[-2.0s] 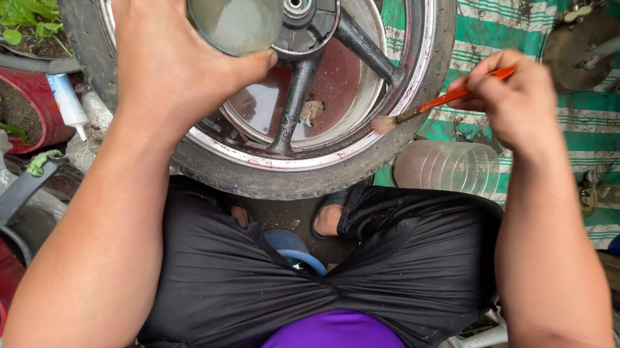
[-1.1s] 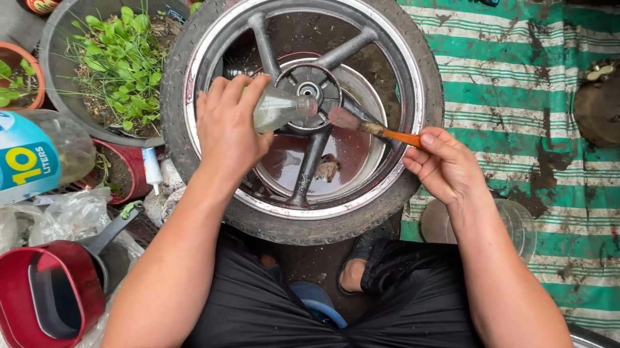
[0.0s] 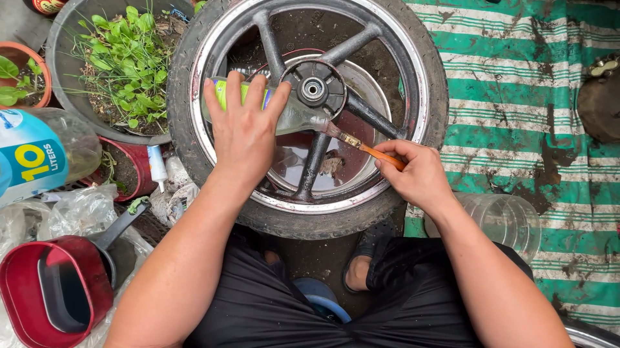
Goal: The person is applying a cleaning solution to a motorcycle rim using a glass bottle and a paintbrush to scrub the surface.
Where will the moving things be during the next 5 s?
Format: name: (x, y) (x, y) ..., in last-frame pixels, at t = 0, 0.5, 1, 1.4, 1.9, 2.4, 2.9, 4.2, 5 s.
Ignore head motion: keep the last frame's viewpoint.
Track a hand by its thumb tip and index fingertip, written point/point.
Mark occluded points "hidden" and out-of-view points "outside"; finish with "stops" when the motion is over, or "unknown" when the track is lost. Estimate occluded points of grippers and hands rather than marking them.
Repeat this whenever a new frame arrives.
glass bottle with green label: (271, 106) (270, 106) (271, 105) (269, 105) (262, 101) (258, 100) (257, 100) (251, 104) (242, 103)
orange-handled paintbrush: (372, 152) (373, 152) (372, 152) (370, 152) (369, 151) (367, 151) (367, 152) (397, 59) (398, 52)
left hand: (262, 110)/(283, 87) (269, 100)/(286, 86) (272, 100)/(287, 81) (268, 102)/(286, 82) (256, 101)/(275, 80) (252, 100)/(271, 77) (242, 116)/(269, 76) (270, 134)/(247, 72) (260, 123)/(240, 69)
right hand: (381, 165)/(376, 153) (381, 164)/(377, 153) (379, 163)/(373, 155) (377, 163)/(372, 154) (374, 163)/(370, 154) (372, 164)/(368, 155) (371, 165)/(368, 155) (416, 72)/(407, 62) (422, 63)/(408, 51)

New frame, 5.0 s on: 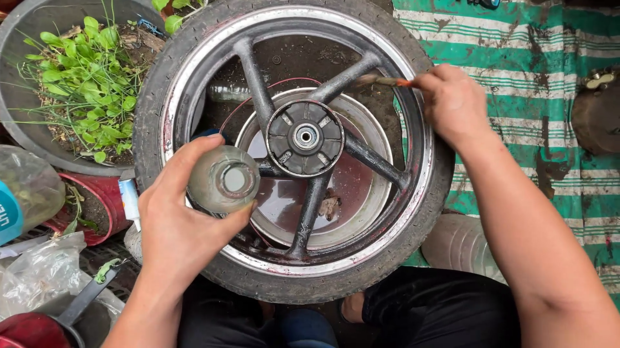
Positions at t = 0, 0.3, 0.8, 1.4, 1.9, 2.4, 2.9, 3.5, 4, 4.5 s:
glass bottle with green label: (225, 180) (225, 178) (224, 180) (217, 182) (209, 186) (201, 186) (202, 189) (191, 184) (182, 187) (180, 182)
orange-handled paintbrush: (399, 82) (373, 99) (392, 88) (376, 88) (363, 67) (353, 57) (383, 41) (410, 77) (411, 87) (412, 86)
left hand: (247, 200)/(220, 141) (245, 199)/(220, 139) (246, 201)/(221, 140) (247, 202)/(211, 138) (241, 207)/(199, 144) (237, 208)/(191, 143) (238, 210)/(192, 146) (231, 205)/(175, 140) (224, 208)/(160, 144) (220, 203)/(160, 141)
right hand: (426, 95)/(410, 82) (401, 101)/(388, 94) (418, 89)/(409, 85) (399, 95)/(389, 86) (391, 59)/(380, 61) (374, 48)/(365, 45) (415, 32)/(408, 29) (422, 87)/(426, 95) (420, 111)/(420, 104) (416, 110)/(420, 94)

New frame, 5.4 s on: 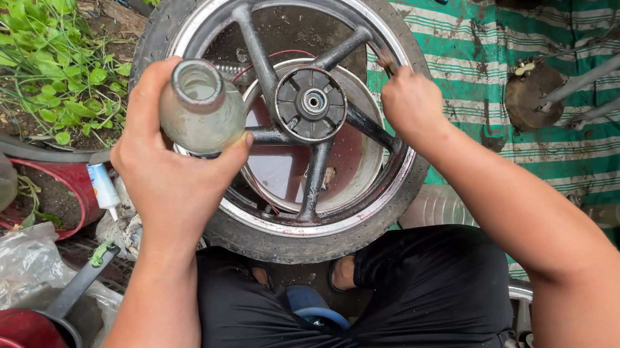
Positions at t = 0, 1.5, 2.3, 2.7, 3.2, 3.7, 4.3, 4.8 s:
glass bottle with green label: (202, 111) (312, 140) (333, 155) (336, 156) (322, 151) (322, 155) (345, 173) (333, 173)
orange-handled paintbrush: (392, 72) (398, 199) (394, 203) (392, 204) (393, 202) (400, 205) (399, 134) (385, 111)
left hand: (242, 132)/(181, 66) (302, 144)/(338, 123) (334, 153)/(358, 144) (334, 155)/(361, 146) (307, 160)/(345, 138) (305, 174)/(338, 134) (338, 199)/(353, 145) (329, 201)/(341, 142)
right hand: (400, 92)/(400, 92) (411, 207)/(401, 201) (406, 210)/(395, 208) (403, 210)/(393, 208) (403, 209)/(393, 206) (408, 212)/(397, 208) (399, 148)/(390, 143) (383, 118)/(374, 114)

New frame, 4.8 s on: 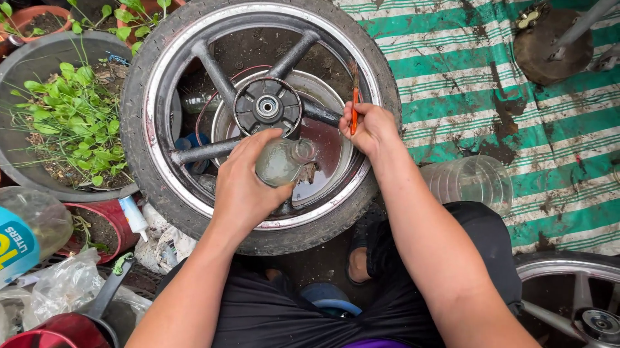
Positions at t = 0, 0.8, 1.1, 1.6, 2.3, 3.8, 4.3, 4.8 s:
glass bottle with green label: (283, 161) (260, 153) (252, 153) (250, 154) (233, 150) (208, 134) hidden hidden
orange-handled paintbrush: (356, 98) (345, 100) (339, 81) (353, 112) (376, 142) (394, 103) (395, 129) (383, 114)
left hand: (287, 187)/(281, 132) (278, 178)/(259, 120) (274, 176)/(253, 119) (270, 182)/(249, 124) (255, 173)/(225, 119) (225, 128)/(188, 134) (213, 136)/(179, 153) (217, 173)/(192, 182)
right hand: (355, 104)/(347, 103) (343, 108)/(334, 104) (337, 90)/(330, 86) (350, 119)/(344, 114) (385, 162)/(384, 146) (382, 121)/(391, 98) (380, 143)/(398, 127) (363, 119)/(377, 124)

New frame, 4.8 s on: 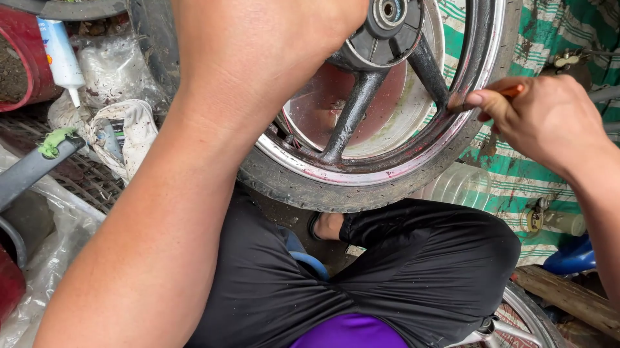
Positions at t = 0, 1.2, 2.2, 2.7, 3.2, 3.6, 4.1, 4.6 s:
orange-handled paintbrush: (492, 96) (502, 53) (490, 15) outside outside outside outside outside
left hand: (243, 59)/(203, 55) (245, 105)/(209, 97) unknown
right hand: (469, 90)/(468, 101) (505, 58)/(493, 60) (507, 4)/(492, 17) unknown

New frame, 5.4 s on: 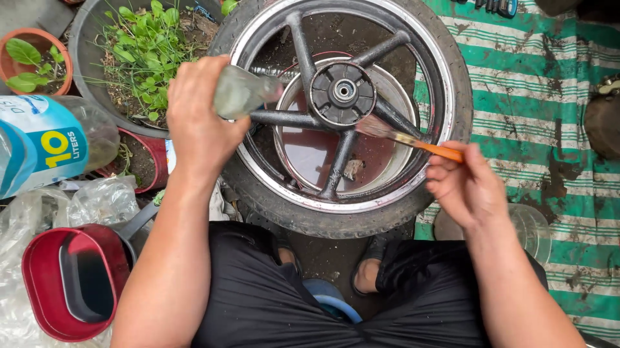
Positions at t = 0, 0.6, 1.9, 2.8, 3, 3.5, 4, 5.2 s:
glass bottle with green label: (242, 93) (284, 104) (279, 105) (296, 115) (304, 117) (254, 70) (243, 53) (226, 48)
orange-handled paintbrush: (418, 144) (387, 158) (386, 158) (394, 150) (398, 147) (365, 57) (343, 57) (321, 27)
left hand: (246, 112)/(226, 58) (272, 103)/(303, 84) (286, 97)/(306, 90) (288, 136)/(297, 87) (294, 139)/(303, 88) (265, 101)/(240, 48) (253, 79)/(222, 27) (242, 72)/(197, 21)
right hand: (471, 146)/(445, 146) (424, 166)/(406, 158) (424, 166)/(405, 158) (430, 162)/(410, 151) (433, 160)/(413, 149) (407, 69)/(388, 59) (355, 63)/(347, 53) (328, 14)/(323, 13)

